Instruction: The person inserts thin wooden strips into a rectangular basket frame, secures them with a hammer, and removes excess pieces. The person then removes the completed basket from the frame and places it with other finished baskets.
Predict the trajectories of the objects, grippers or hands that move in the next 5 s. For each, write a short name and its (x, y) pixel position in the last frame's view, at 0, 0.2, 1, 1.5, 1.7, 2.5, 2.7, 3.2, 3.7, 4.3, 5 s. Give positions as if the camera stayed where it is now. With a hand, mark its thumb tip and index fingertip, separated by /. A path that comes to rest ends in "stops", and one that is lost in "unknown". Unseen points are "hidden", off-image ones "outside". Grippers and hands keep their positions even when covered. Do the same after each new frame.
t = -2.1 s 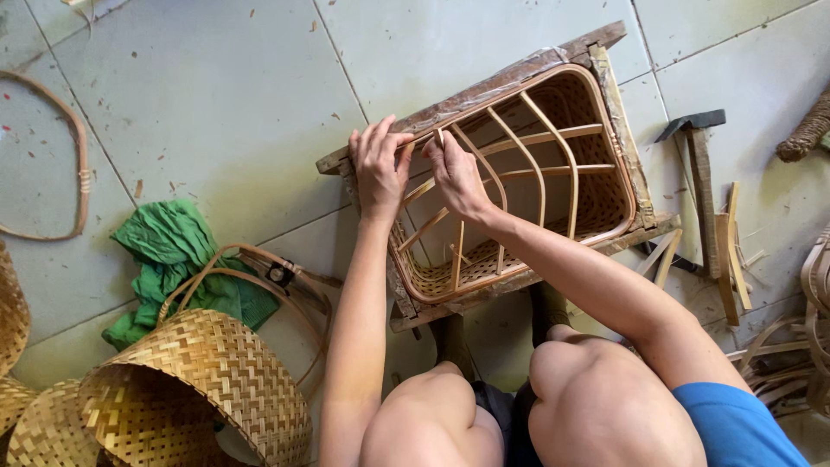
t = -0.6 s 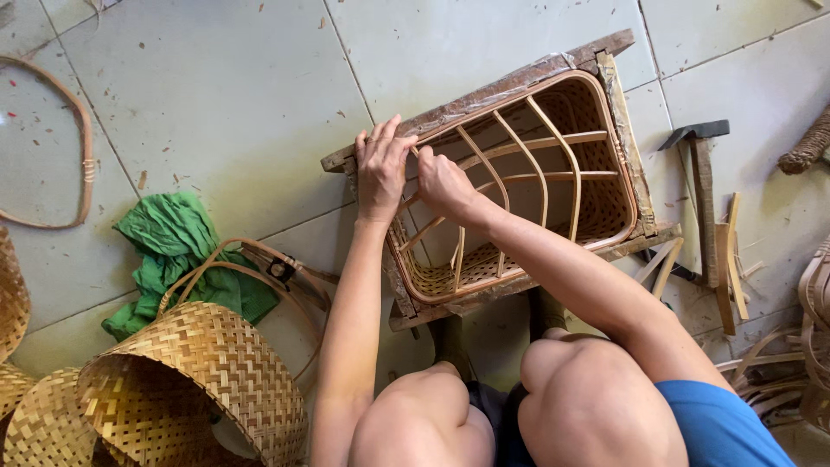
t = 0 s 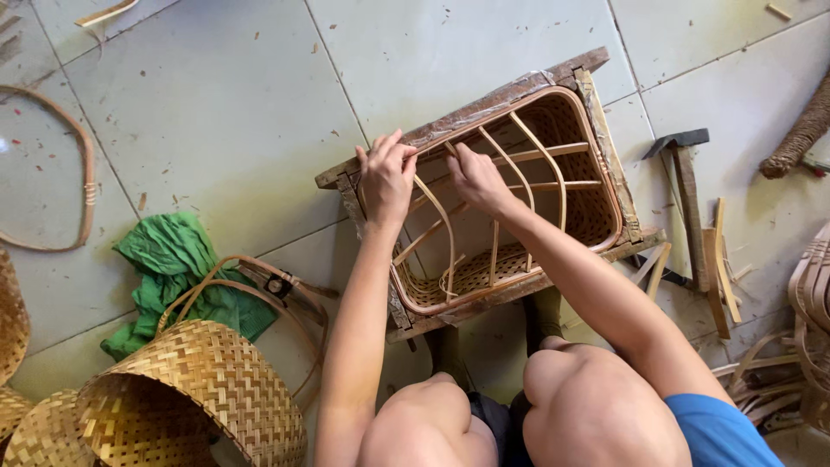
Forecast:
wooden mold holding a woven basket with six strips: (488, 201) (484, 199) (493, 198) (482, 204) (482, 201) (471, 201) (491, 200) (502, 213) (504, 213) (495, 207) (482, 204)
left hand: (413, 151)/(411, 152) (412, 151)/(409, 151) (417, 146)/(417, 142) (456, 136)/(455, 130) (455, 133)/(454, 127) (474, 234)/(476, 210) (377, 182)/(337, 147) (400, 195)/(387, 164) (409, 214)/(389, 179) (397, 175)/(383, 143) (501, 326)/(503, 304)
right hand: (450, 156)/(457, 161) (452, 153)/(455, 167) (443, 164)/(445, 158) (483, 145)/(490, 154) (485, 145)/(489, 153) (583, 147)/(567, 131) (619, 137)/(613, 128) (618, 146)/(605, 138) (634, 155)/(623, 142) (617, 138)/(605, 132) (588, 68)/(591, 45)

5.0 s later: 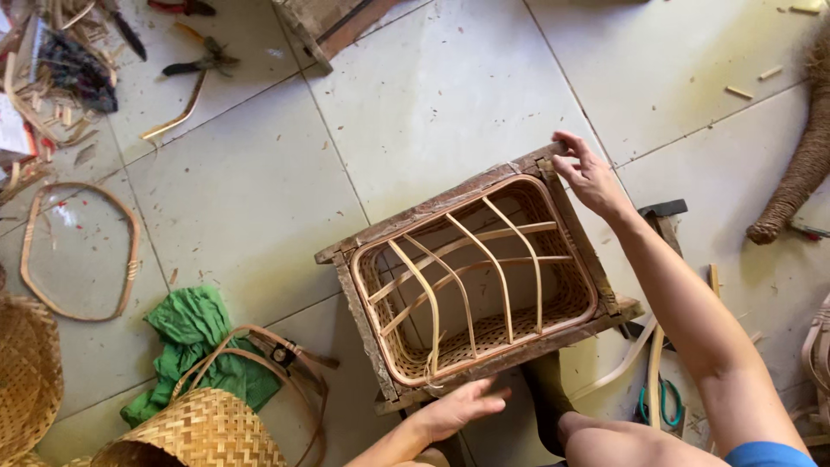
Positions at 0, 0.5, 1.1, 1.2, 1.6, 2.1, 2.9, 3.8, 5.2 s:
wooden mold holding a woven basket with six strips: (473, 279) (435, 229) (385, 228) (384, 229) (387, 227) (392, 226) (442, 189) (479, 218) (473, 228)
hammer with a wooden handle: (669, 240) (669, 240) (669, 240) (669, 240) (669, 240) (669, 240) (630, 239) (690, 241) (492, 330)
left hand: (500, 404)/(503, 377) (408, 332)/(411, 317) (320, 260)/(316, 244) (315, 258)/(313, 243) (295, 257)/(309, 249) (324, 263)/(324, 246) (357, 239)/(366, 214) (409, 327)/(417, 306) (409, 329)/(416, 306)
right hand: (558, 155)/(560, 135) (578, 170)/(589, 159) (489, 345)/(505, 333) (486, 345)/(504, 333) (491, 340)/(507, 334) (492, 345)/(499, 302) (611, 223)/(618, 207) (672, 236)/(677, 234) (503, 344)/(484, 311)

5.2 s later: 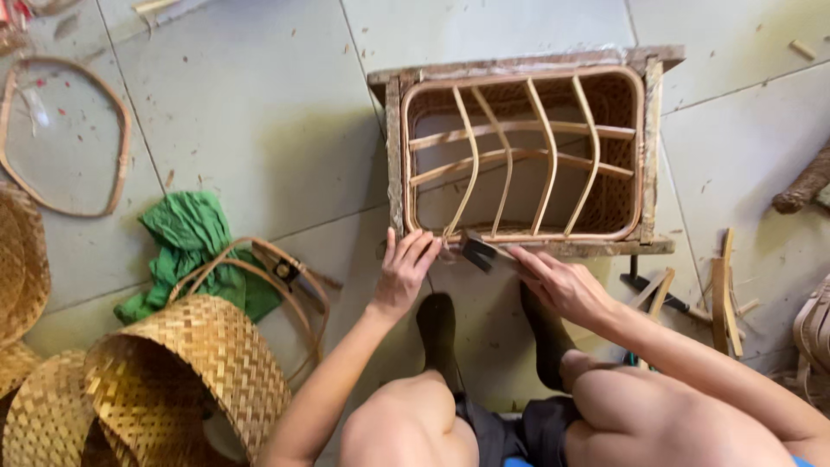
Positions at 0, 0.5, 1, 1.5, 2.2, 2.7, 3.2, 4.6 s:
wooden mold holding a woven basket with six strips: (523, 156) (523, 156) (523, 156) (523, 156) (523, 156) (523, 156) (519, 155) (500, 167)
hammer with a wooden handle: (525, 266) (561, 280) (514, 267) (572, 278) (657, 292) (702, 204) (671, 204) (671, 204)
left hand: (425, 261)/(437, 238) (352, 232)/(358, 225) (433, 277)/(430, 243) (450, 278)/(455, 241) (447, 276)/(459, 239) (379, 199)/(373, 176) (376, 196)/(379, 168) (363, 178)/(350, 164)
right hand: (526, 285)/(514, 249) (551, 293)/(543, 254) (519, 291)/(507, 250) (573, 294)/(566, 254) (654, 288)/(667, 258) (700, 192)/(714, 177) (643, 157)/(642, 148) (655, 157)/(666, 138)

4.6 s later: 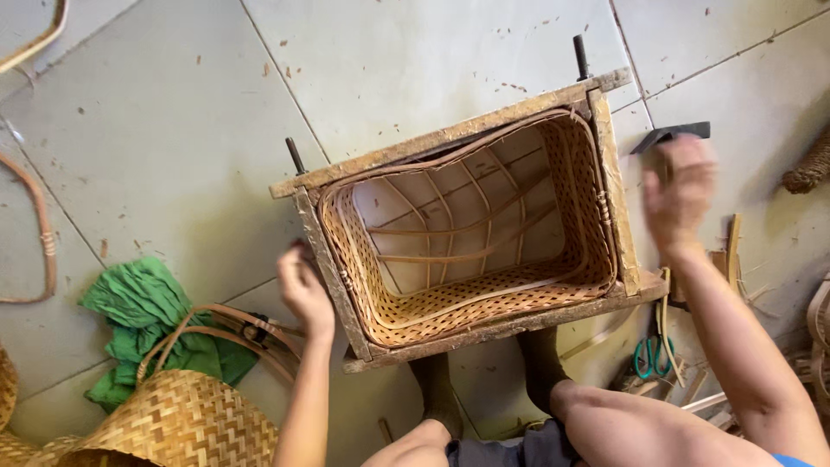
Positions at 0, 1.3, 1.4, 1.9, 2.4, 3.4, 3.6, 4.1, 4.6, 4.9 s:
wooden mold holding a woven basket with six strips: (464, 227) (453, 200) (449, 205) (429, 216) (383, 274) (318, 320) (340, 324) (401, 297) (470, 242) (474, 261)
hammer with a wooden handle: (677, 195) (556, 285) (558, 284) (478, 298) (442, 257) (387, 225) (367, 230) (596, 179) (705, 207) (706, 246)
left hand: (312, 257)/(297, 240) (341, 241)/(298, 224) (342, 238)/(297, 219) (341, 234)/(292, 216) (327, 235)/(283, 222) (326, 231)/(280, 216) (329, 233)/(285, 218) (334, 238)/(301, 220) (328, 270)/(327, 242) (334, 274)/(331, 245)
right hand: (654, 170)/(667, 148) (527, 286)/(540, 288) (524, 290)/(538, 290) (435, 301)/(442, 300) (380, 276)/(383, 265) (344, 228)/(349, 216) (338, 227)/(343, 216) (642, 163)/(630, 182) (670, 156)/(687, 159) (620, 180)/(619, 169)

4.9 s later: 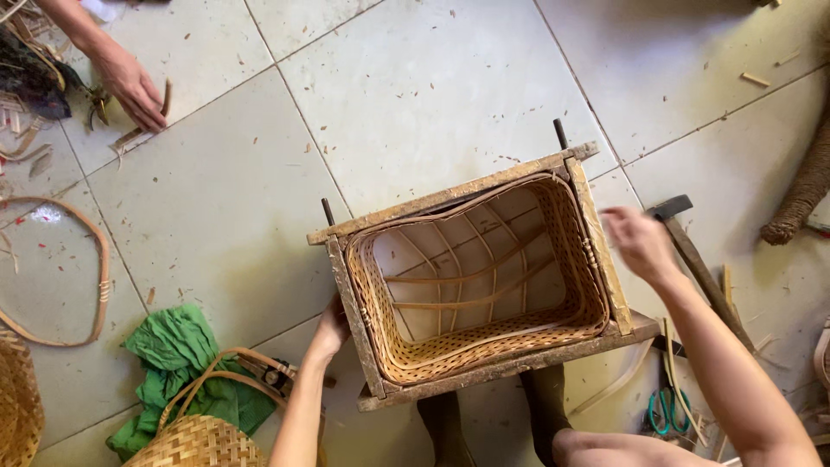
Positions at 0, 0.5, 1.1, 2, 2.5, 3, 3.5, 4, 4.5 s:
wooden mold holding a woven basket with six strips: (475, 275) (464, 214) (440, 237) (393, 57) outside stops
hammer with a wooden handle: (698, 266) (698, 266) (698, 266) (715, 286) outside outside outside (812, 268) (760, 260)
wooden mold holding a woven basket with many curved strips: hidden hidden hidden outside outside outside outside outside (623, 169)
left hand: (354, 308)/(351, 282) (303, 314)/(293, 300) (273, 284)/(273, 273) (419, 126)/(447, 100) (423, 153)/(435, 125) (479, 171)/(495, 146) (600, 144)/(636, 111) (662, 176)/(695, 140) (514, 284)/(531, 253)
right hand: (614, 218)/(613, 209) (609, 207)/(609, 189) (559, 209)/(554, 192) (728, 336)/(725, 350) outside outside (808, 157)/(812, 169) (749, 341)/(741, 344) (708, 316)/(702, 318)

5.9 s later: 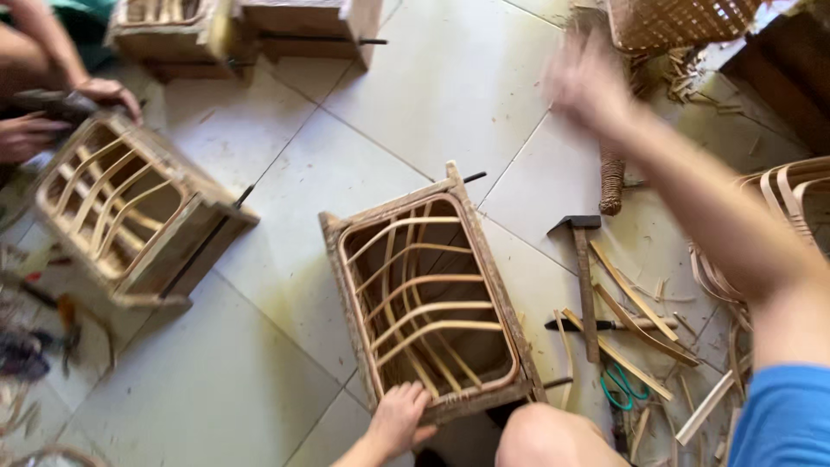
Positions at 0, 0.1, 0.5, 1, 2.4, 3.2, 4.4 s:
wooden mold holding a woven basket with many curved strips: (428, 301) (437, 301) (461, 305) (436, 393) (381, 456) outside (394, 427)
bunch of thin curved wooden strips: (434, 315) (434, 315) (434, 315) (434, 315) (440, 330) (450, 324) (467, 310)
left hand: (429, 430)/(425, 399) (435, 417)/(431, 393) (469, 332)/(467, 334) (459, 376)/(457, 371) (498, 434)/(481, 420) (388, 414)/(348, 420) (376, 401)/(349, 407)
right hand: (558, 119)/(550, 105) (560, 231)/(550, 218) (611, 419)/(605, 396) outside (400, 426)/(413, 395) (391, 394)/(394, 385) (398, 297)/(395, 293)

